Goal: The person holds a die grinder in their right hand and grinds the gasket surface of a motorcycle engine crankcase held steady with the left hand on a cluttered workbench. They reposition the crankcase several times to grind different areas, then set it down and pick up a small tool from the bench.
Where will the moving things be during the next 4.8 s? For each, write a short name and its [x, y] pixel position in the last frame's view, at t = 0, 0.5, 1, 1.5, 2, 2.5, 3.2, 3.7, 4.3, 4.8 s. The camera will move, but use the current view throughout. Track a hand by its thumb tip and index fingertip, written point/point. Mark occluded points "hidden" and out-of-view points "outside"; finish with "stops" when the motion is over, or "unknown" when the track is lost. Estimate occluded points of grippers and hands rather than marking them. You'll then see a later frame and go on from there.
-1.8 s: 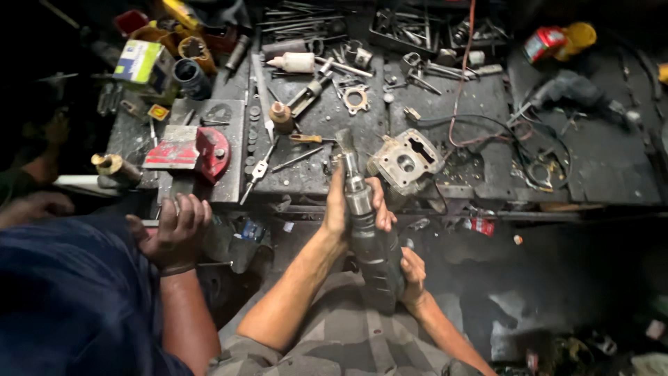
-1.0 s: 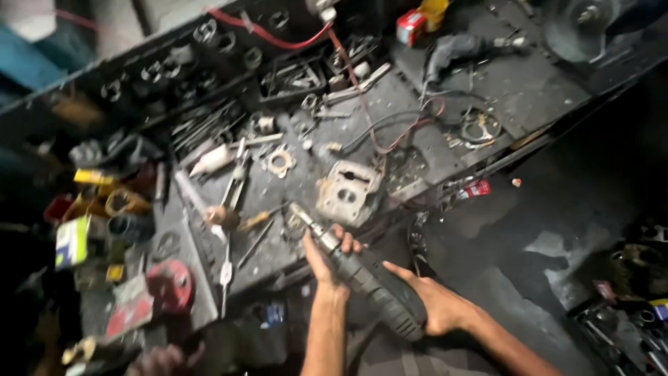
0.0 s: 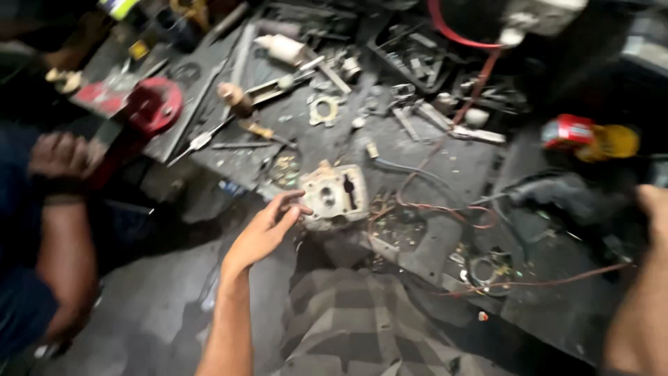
finned metal engine casing: [335, 195] [335, 195] [334, 199] [348, 205] [334, 152] [318, 146] [329, 127] [366, 190] [345, 163] [344, 208]
left hand: [298, 211]/[304, 194] [305, 228]/[290, 192] [317, 247]/[303, 182] [319, 213]/[309, 196] [308, 167]/[292, 136] [297, 156]/[287, 124] [257, 150]/[267, 92] [241, 213]/[262, 147] [288, 151]/[301, 112] [304, 182]/[316, 176]

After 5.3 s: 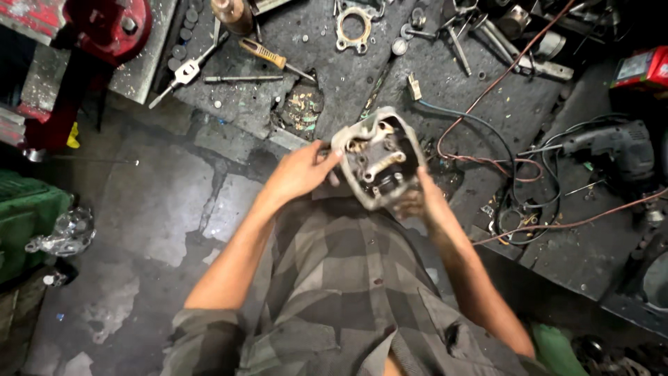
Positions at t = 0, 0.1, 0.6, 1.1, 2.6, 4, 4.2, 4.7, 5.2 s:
dark electric drill with grinding bit: outside outside outside outside outside [491, 231] [498, 229] [495, 232] [495, 240]
finned metal engine casing: [380, 159] [370, 155] [367, 152] [364, 146] [333, 126] [374, 137] stops
left hand: [338, 156]/[327, 152] [335, 139]/[319, 142] [328, 157]/[309, 130] [339, 161]/[322, 121] [253, 114]/[243, 100] [348, 104]/[360, 89] [350, 104]/[361, 90] [348, 103]/[354, 95] [347, 104]/[350, 99]
right hand: [424, 168]/[404, 180] [411, 170]/[395, 176] [502, 157]/[442, 134] [390, 185]/[403, 158] outside [530, 308]/[525, 237] [534, 314]/[534, 237] [565, 303]/[533, 243] [561, 304]/[537, 250]

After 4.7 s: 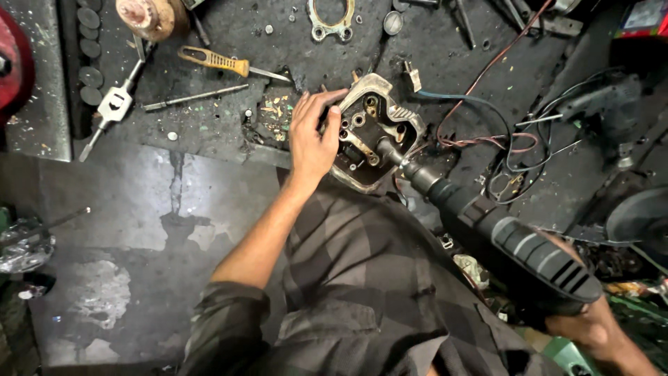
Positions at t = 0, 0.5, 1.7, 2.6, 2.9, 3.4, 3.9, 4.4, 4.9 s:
dark electric drill with grinding bit: [506, 240] [504, 244] [503, 244] [487, 233] [500, 230] [529, 246] [496, 247] [486, 240] [497, 248]
finned metal engine casing: [371, 134] [368, 135] [368, 133] [360, 131] [356, 122] [371, 123] [400, 143] stops
left hand: [336, 107]/[342, 94] [335, 107]/[337, 99] [336, 107]/[334, 105] [329, 99]/[329, 96] [343, 88]/[322, 70] [374, 163]/[355, 147] [503, 287]/[523, 254] [503, 282]/[482, 235] [509, 286]/[493, 239]
right hand: [580, 324]/[537, 238] [574, 322]/[539, 241] [552, 323]/[532, 231] [522, 301]/[508, 216] [513, 289]/[482, 238] [521, 288]/[492, 250] [502, 287]/[481, 260] [482, 283]/[471, 249] [507, 302]/[503, 242]

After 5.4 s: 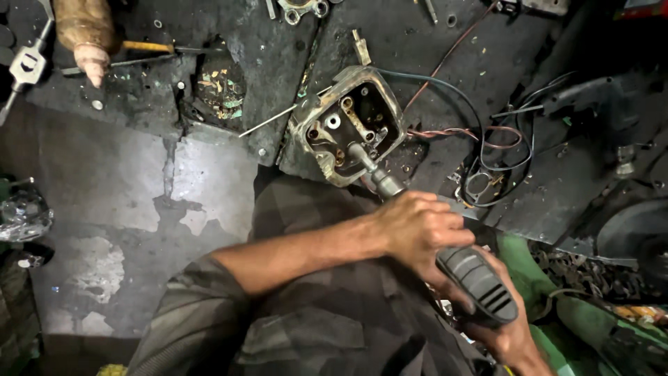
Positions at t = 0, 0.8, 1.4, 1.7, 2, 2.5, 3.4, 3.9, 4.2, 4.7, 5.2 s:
dark electric drill with grinding bit: [451, 256] [486, 250] [456, 244] [479, 242] outside outside outside stops
thin metal rod: [268, 120] [268, 120] [268, 120] [268, 120] [268, 120] [268, 120] [277, 108] [254, 56] [440, 126] outside hidden
left hand: [456, 304]/[452, 244] [523, 294]/[555, 270] [486, 183]/[480, 188] [533, 206]/[521, 197] [620, 283]/[657, 186] [215, 127]/[197, 117] [262, 123]/[248, 116] [233, 97]/[227, 87] [358, 168]/[366, 144] outside outside
right hand: [460, 327]/[474, 253] [450, 290]/[480, 248] [456, 272]/[451, 246] [448, 259]/[468, 233] [576, 218]/outside [654, 59]/outside [392, 175]/[393, 155] [395, 162]/[398, 138] [398, 120]/[379, 107] [378, 64]/[371, 49] unknown

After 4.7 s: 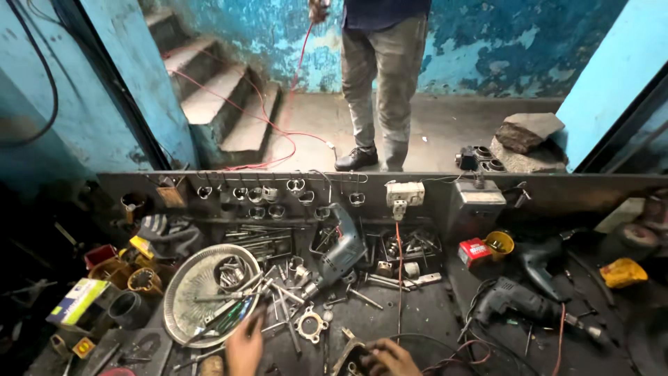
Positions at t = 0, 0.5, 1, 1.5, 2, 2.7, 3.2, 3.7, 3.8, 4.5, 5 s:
small round tin of metal bits: [232, 274] [232, 274] [232, 274] [241, 269] [235, 310] outside outside stops
cylindrical steel hand tool: [215, 299] [215, 299] [215, 299] [215, 299] [215, 299] [217, 297] outside outside outside outside outside
left hand: [263, 316]/[262, 305] [325, 228]/[323, 226] [270, 270]/[265, 264] [257, 279]/[227, 253] [250, 337]/[233, 292] outside outside outside outside outside outside

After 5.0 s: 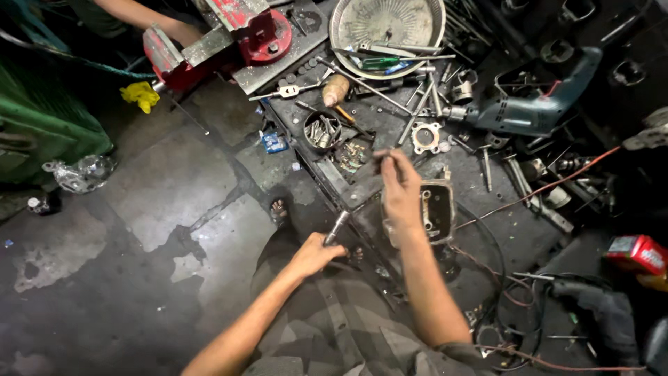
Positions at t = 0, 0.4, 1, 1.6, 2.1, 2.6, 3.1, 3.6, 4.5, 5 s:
cylindrical steel hand tool: [336, 229] [271, 190] [234, 148] [262, 134] [280, 135] [281, 132] [274, 117] [291, 115] [287, 109] [282, 116]
left hand: [343, 248]/[335, 255] [286, 211]/[272, 220] [250, 171]/[237, 179] [273, 159]/[259, 168] [287, 158]/[274, 166] [292, 153]/[275, 162] [288, 139]/[276, 151] [300, 138]/[291, 150] [297, 132]/[285, 143] [293, 139]/[281, 148]
right hand: [384, 160]/[374, 159] [334, 143]/[339, 137] [331, 154]/[338, 146] [336, 152]/[345, 151] [384, 116]/[394, 117] [382, 81]/[387, 82] [384, 82]/[388, 78] [380, 84]/[386, 80] [359, 96]/[364, 94] unknown

